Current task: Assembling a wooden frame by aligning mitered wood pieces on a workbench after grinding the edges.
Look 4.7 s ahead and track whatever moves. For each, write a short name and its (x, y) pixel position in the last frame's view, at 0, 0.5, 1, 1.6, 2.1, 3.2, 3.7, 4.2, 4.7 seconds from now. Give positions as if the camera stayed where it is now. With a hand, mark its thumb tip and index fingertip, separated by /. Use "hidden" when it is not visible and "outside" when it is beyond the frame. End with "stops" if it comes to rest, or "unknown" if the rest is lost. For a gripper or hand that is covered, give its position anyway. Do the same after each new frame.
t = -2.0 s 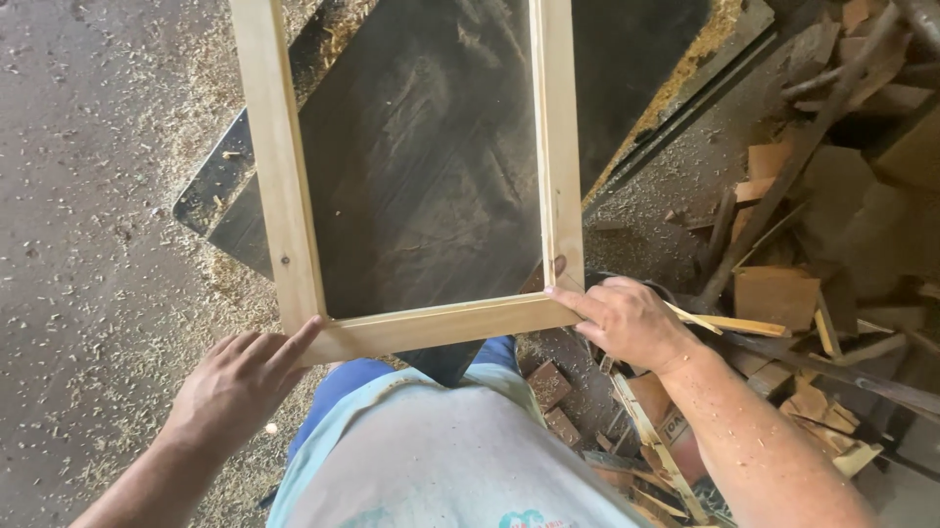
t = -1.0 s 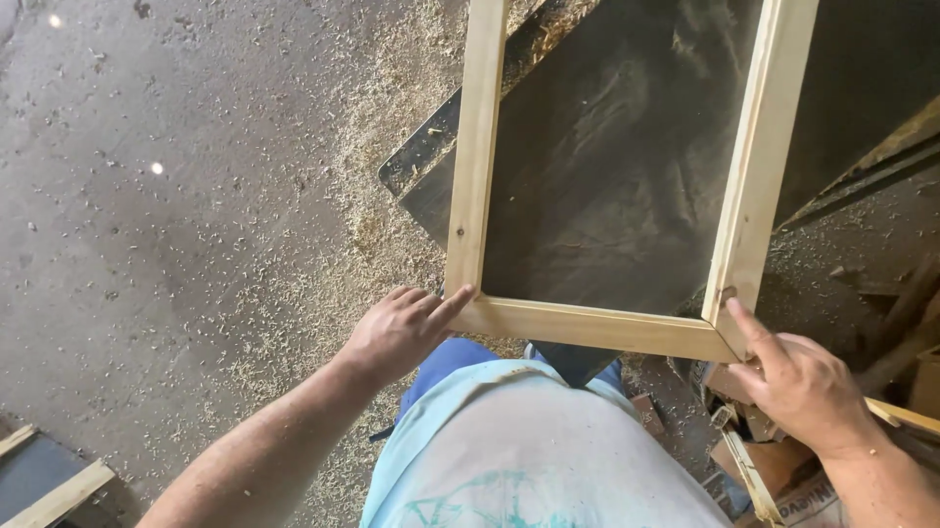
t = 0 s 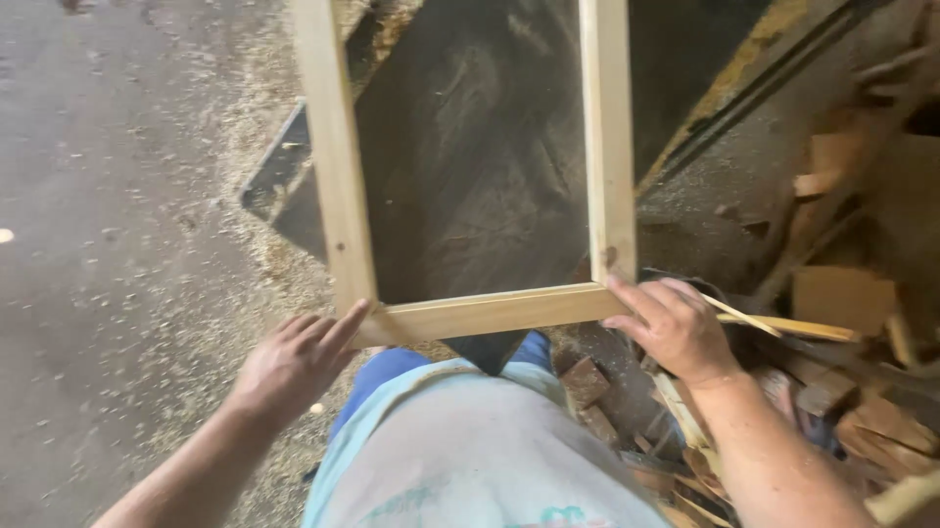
three-sided wooden frame: (492, 312) (495, 315) (486, 317) (479, 319) (473, 319) (497, 308) (552, 306) (562, 298) (550, 298)
left hand: (356, 350)/(368, 306) (352, 353)/(362, 303) (344, 350)/(353, 305) (341, 354)/(346, 308) (339, 366)/(341, 311) (578, 337)/(571, 324) (615, 336)/(606, 312) (619, 321)/(613, 308) (617, 307)/(615, 303)
right hand: (609, 325)/(610, 282) (604, 325)/(607, 281) (602, 322)/(605, 285) (601, 332)/(603, 290) (597, 336)/(599, 288) (636, 321)/(670, 277) (682, 309)/(704, 272) (692, 277)/(667, 264) (651, 275)/(635, 270)

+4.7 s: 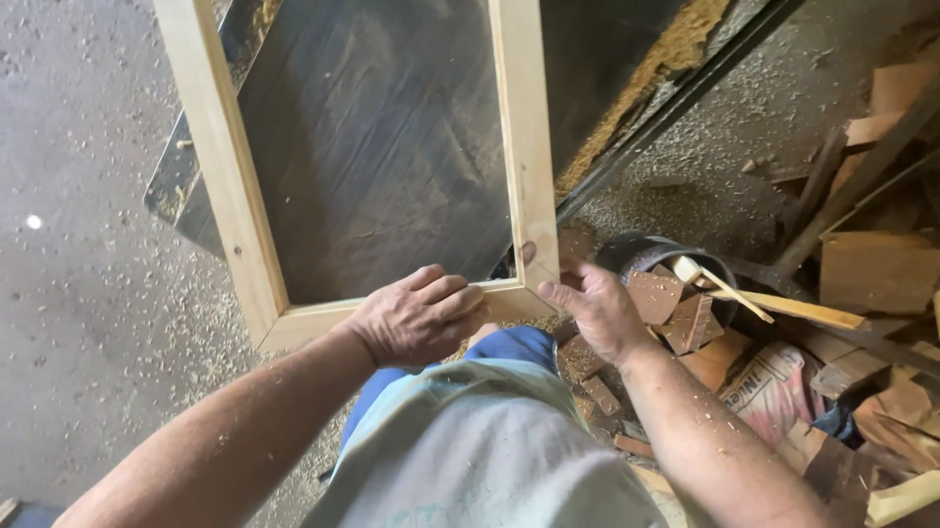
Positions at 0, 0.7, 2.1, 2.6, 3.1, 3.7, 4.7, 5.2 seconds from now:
left hand: (465, 328)/(477, 319) (467, 314)/(474, 315) (466, 313)/(470, 317) (463, 310)/(470, 316) (466, 307)/(470, 314) (468, 311)/(470, 315) (468, 321)/(467, 325) (473, 342)/(473, 334)
right hand: (529, 283)/(525, 273) (530, 281)/(526, 260) (522, 239)/(503, 267) (520, 241)/(501, 264) (519, 243)/(504, 263) (521, 241)/(505, 261) (523, 258)/(509, 266) (533, 302)/(524, 294)

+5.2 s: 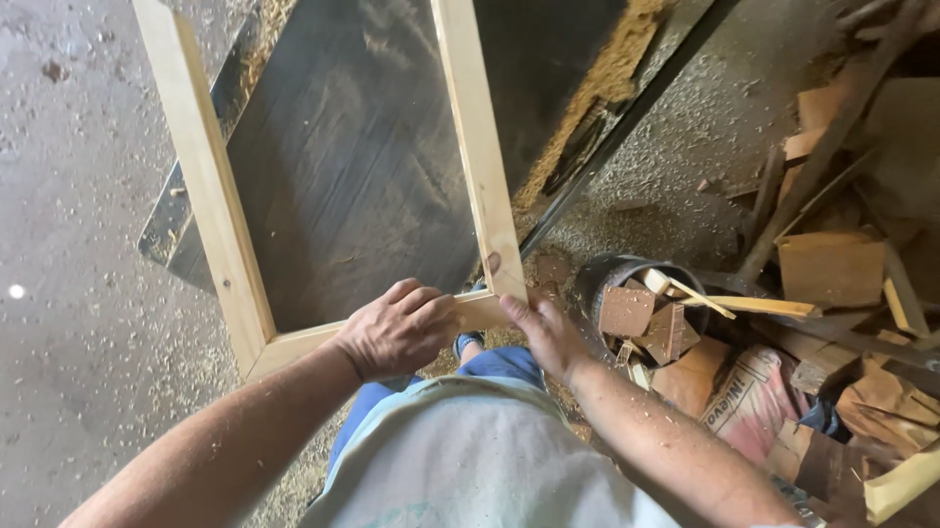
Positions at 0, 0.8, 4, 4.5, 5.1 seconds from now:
three-sided wooden frame: (385, 331) (386, 329) (473, 329) stops
right hand: (498, 296)/(494, 296) (535, 362)/(544, 342) outside outside outside

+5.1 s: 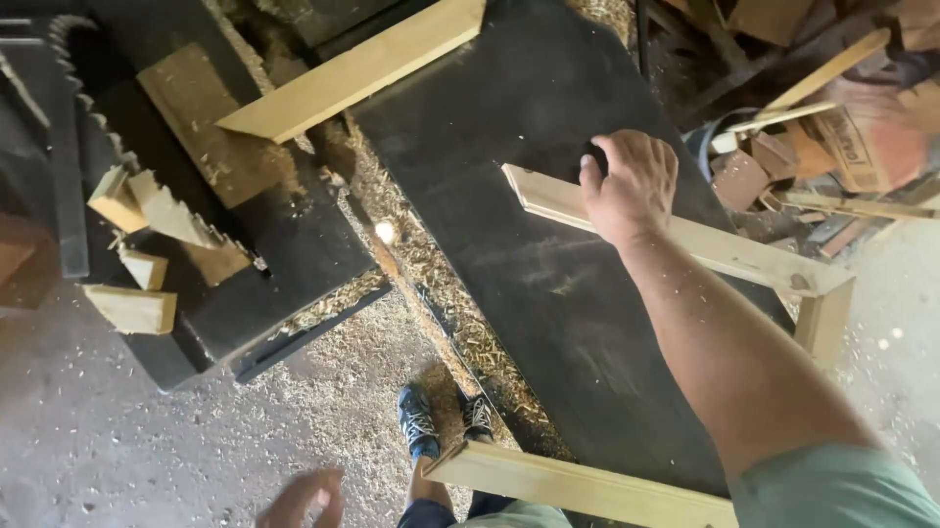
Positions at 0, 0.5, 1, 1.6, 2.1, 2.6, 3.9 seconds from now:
three-sided wooden frame: (820, 334) (821, 341) (814, 335) (804, 323) (810, 323) (821, 321) (828, 321)
short mitered wood piece: (357, 70) (357, 70) (365, 63) (366, 275) (323, 274) (328, 238) (429, 322)
left hand: (336, 490)/(343, 484) (379, 124)/(348, 64) (372, 98)/(354, 31) (348, 270)/(364, 268) (325, 272)/(334, 263) (316, 245)/(358, 238) (456, 323)/(432, 257)

